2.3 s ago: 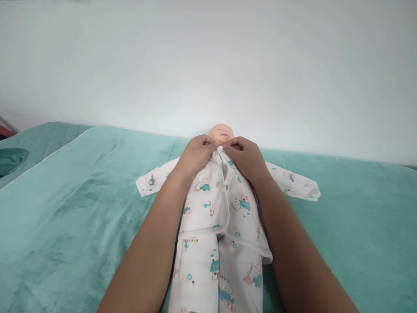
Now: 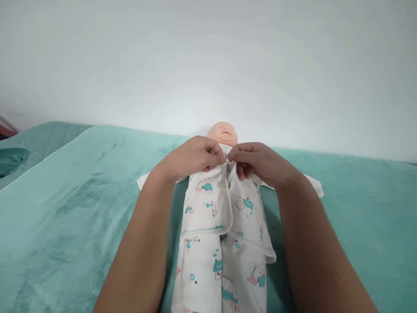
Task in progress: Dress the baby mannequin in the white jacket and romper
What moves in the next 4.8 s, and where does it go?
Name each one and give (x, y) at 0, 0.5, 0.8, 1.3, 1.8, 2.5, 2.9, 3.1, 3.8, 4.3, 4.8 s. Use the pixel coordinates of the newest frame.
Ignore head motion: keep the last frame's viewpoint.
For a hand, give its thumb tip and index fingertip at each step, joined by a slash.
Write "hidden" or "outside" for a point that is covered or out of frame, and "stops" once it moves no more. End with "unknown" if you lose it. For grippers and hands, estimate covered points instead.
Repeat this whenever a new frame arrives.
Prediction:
white printed baby jacket: (225, 194) (225, 194) (225, 194) (225, 194) (225, 194) (225, 194) (225, 194) (225, 195) (220, 189) (219, 185) (219, 185)
left hand: (223, 165)/(223, 168) (225, 162)/(225, 164) (228, 161)/(226, 159) (229, 161)/(226, 158) (230, 160)/(227, 158) (224, 161)/(231, 156) (223, 163)/(228, 158) (225, 160)/(227, 158) (216, 192)/(219, 195) (210, 199)/(216, 195) (213, 195)/(210, 195)
right hand: (227, 158)/(233, 166) (227, 157)/(231, 166) (227, 156)/(232, 166) (229, 165)/(229, 165) (228, 169)/(230, 167) (228, 163)/(232, 166) (229, 163)/(231, 165) (228, 160)/(233, 163) (222, 212)/(227, 196) (221, 205)/(226, 213) (219, 203)/(226, 213)

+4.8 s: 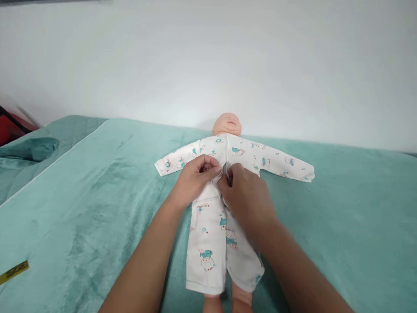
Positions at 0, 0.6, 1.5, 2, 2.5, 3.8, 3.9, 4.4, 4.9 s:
left hand: (221, 168)/(218, 170) (225, 170)/(225, 170) (227, 169)/(229, 168) (225, 170)/(224, 169) (226, 172)/(225, 173) (222, 173)/(227, 166) (222, 173)/(229, 165) (216, 172)/(225, 174) (214, 171)/(222, 167)
right hand: (225, 177)/(231, 184) (233, 165)/(237, 177) (232, 163)/(233, 181) (227, 174)/(229, 173) (225, 175)/(229, 175) (232, 168)/(234, 168) (232, 167)/(235, 168) (240, 164)/(240, 164) (241, 169)/(227, 161)

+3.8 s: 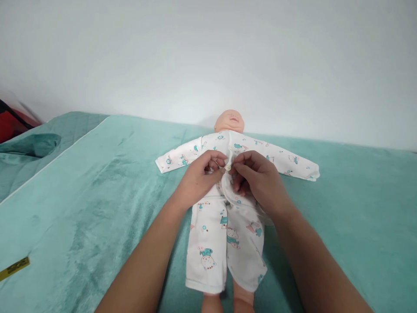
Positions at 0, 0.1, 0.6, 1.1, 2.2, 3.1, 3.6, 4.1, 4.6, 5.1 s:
left hand: (224, 170)/(229, 163) (224, 170)/(231, 163) (218, 170)/(226, 172) (215, 168)/(224, 165) (213, 166)/(227, 164) (215, 166)/(230, 168) (214, 167)/(225, 170) (213, 164)/(224, 161) (188, 165)/(194, 147) (171, 168)/(156, 152)
right hand: (234, 165)/(236, 166) (234, 164)/(237, 166) (243, 161)/(242, 161) (243, 167)/(229, 158) (242, 166)/(234, 165) (234, 164)/(229, 147) (235, 165)/(229, 148) (233, 168)/(228, 147) (249, 174)/(248, 153) (318, 175)/(322, 178)

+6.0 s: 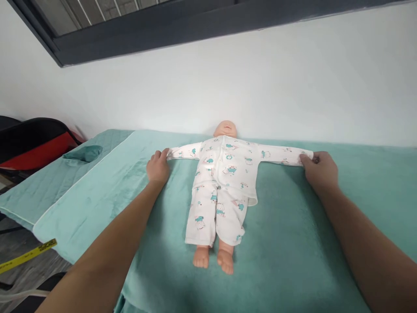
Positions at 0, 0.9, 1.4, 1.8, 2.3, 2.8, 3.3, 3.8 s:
left hand: (165, 159)/(169, 151) (181, 164)/(176, 151) (175, 170)/(168, 160) (171, 183)/(168, 173) stops
right hand: (303, 158)/(309, 161) (272, 168)/(280, 156) (246, 207)/(245, 194) (245, 236)/(245, 226) (239, 238)/(240, 242) (247, 269)/(248, 280) (236, 252)/(243, 260) (233, 263)/(240, 276)

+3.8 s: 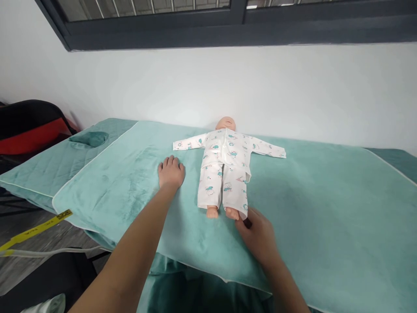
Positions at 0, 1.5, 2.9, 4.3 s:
right hand: (235, 215)/(240, 224) (210, 200)/(213, 204) (205, 212)/(205, 203) (224, 167)/(229, 152)

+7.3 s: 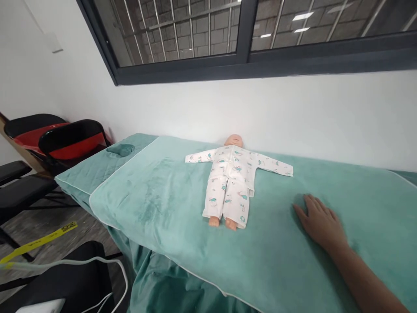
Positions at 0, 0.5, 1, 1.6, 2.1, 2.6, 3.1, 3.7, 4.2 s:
crumpled white romper: hidden hidden (221, 224) (291, 194) (296, 190) stops
right hand: (297, 208)/(304, 197) (291, 217)/(284, 208) (217, 228)/(229, 194) (287, 185)/(286, 175) (252, 163)/(253, 157) (232, 147)/(235, 150) (236, 144)/(236, 147) (243, 150)/(243, 154) (231, 155)/(232, 156)

